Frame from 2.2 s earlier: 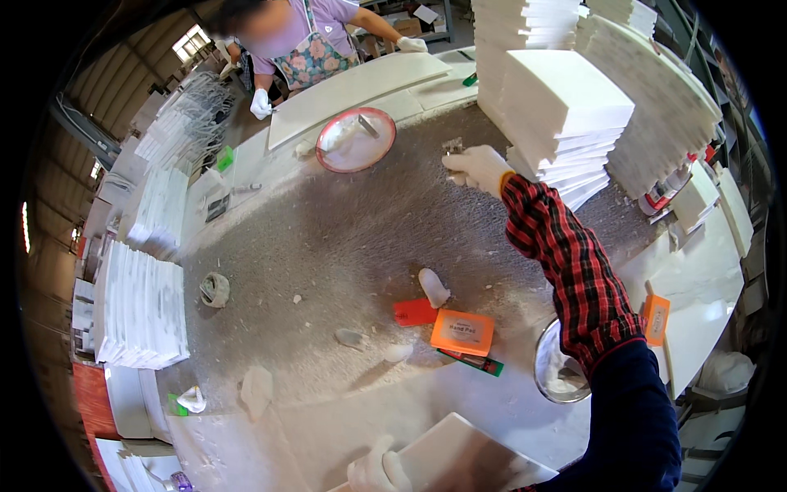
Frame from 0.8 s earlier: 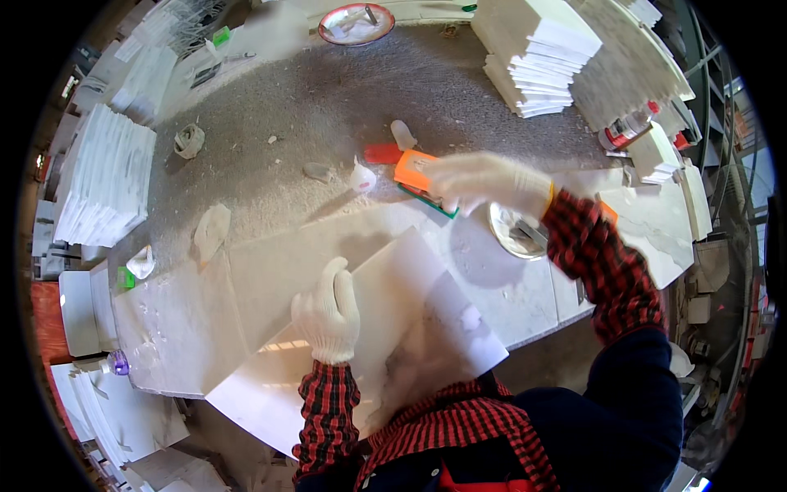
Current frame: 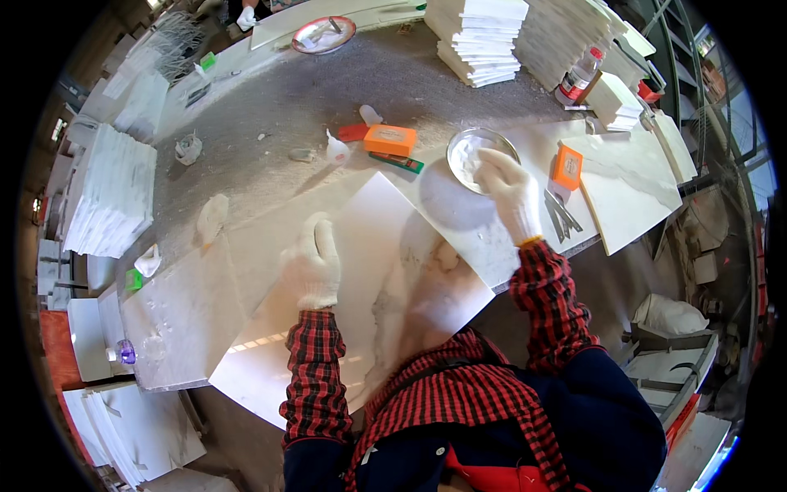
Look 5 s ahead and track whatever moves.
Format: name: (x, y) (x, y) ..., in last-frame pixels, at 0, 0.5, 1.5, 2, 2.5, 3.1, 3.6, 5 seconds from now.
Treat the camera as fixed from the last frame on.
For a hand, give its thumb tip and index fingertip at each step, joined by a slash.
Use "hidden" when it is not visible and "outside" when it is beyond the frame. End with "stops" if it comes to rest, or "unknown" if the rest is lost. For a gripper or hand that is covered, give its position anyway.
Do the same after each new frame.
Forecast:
orange hand sanding pad: (390, 140) (390, 140) (423, 202) (382, 157) (413, 122) (421, 117) stops
left hand: (324, 223)/(323, 217) (385, 198)/(361, 174) (342, 198)/(338, 219) (342, 196)/(338, 215) (339, 198)/(337, 213) (337, 202)/(334, 220) (332, 200)/(332, 218) (295, 332)/(305, 332)
right hand: (483, 167)/(480, 154) (514, 163)/(518, 147) (427, 214)/(431, 173) (391, 184)/(397, 144) (416, 136)/(421, 111) (377, 259)/(382, 205) (437, 277)/(458, 225) (421, 205)/(422, 204)

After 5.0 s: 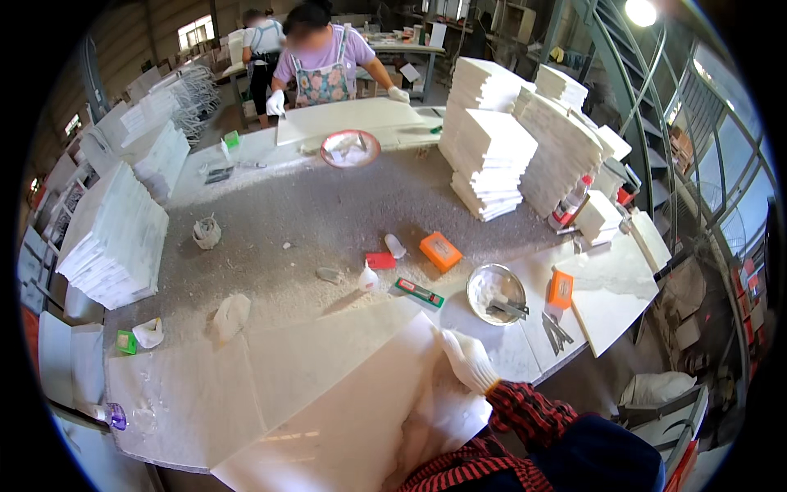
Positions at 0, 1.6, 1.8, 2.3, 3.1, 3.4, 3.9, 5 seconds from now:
large white marble tile: (363, 418) (345, 404) (358, 407) (352, 433) (369, 446) (374, 438) (375, 429) (402, 387)
left hand: (303, 437)/(309, 438) (126, 442)/(125, 416) (124, 446)/(122, 421) (100, 470)/(95, 446) outside outside outside (267, 461)/(273, 436)
right hand: (444, 336)/(440, 333) (477, 327)/(468, 327) (481, 334)/(471, 327) (468, 399)/(500, 337) (505, 449)/(484, 423) (487, 435)/(474, 426) (482, 432)/(473, 424) (546, 345)/(533, 319)

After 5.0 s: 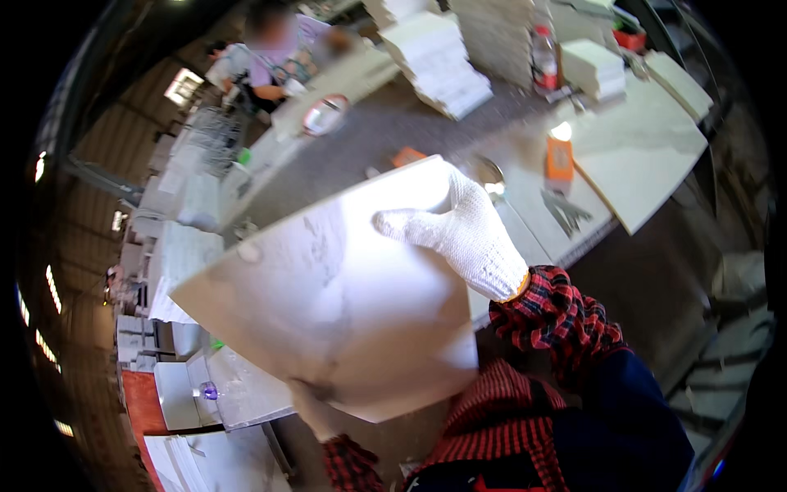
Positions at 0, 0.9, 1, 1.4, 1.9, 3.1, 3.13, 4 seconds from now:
large white marble tile: (344, 289) (401, 313) (401, 313) (397, 315) (375, 314) (410, 304) stops
flat metal scraper blade: (493, 193) (493, 193) (493, 193) (493, 193) (493, 193) (494, 192) (494, 192) (479, 179)
left hand: (288, 374)/(301, 357) (413, 376)/(435, 371) (413, 375)/(437, 370) (420, 378)/(444, 385) (329, 253)/(305, 231) (338, 244)/(323, 220) (337, 243)/(322, 220) (335, 246)/(317, 225)
right hand: (389, 219)/(397, 196) (343, 270)/(344, 235) (345, 267)/(348, 235) (345, 264)/(351, 245) (342, 268)/(344, 245) (502, 203)/(508, 186) (502, 203)/(507, 187) (496, 184)/(501, 184)

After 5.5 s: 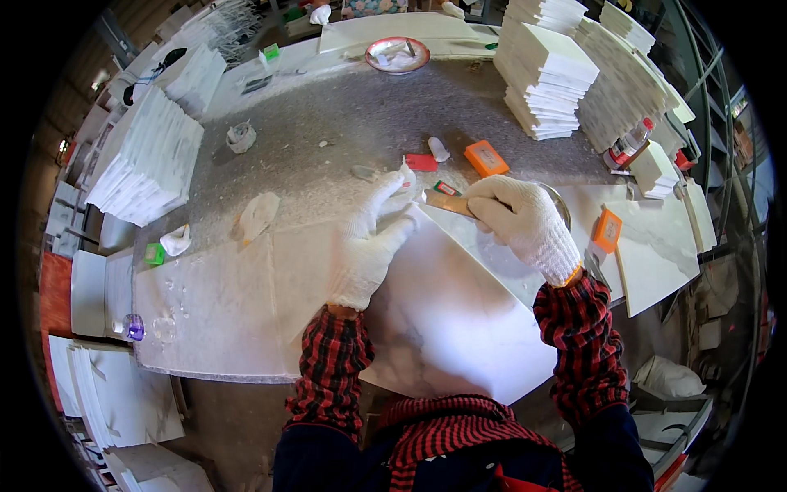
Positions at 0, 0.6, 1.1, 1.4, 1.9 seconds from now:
right hand: (479, 204)/(474, 207) (476, 207)/(474, 205) (477, 205)/(475, 204) (477, 208)/(475, 208) (493, 205)/(491, 201)

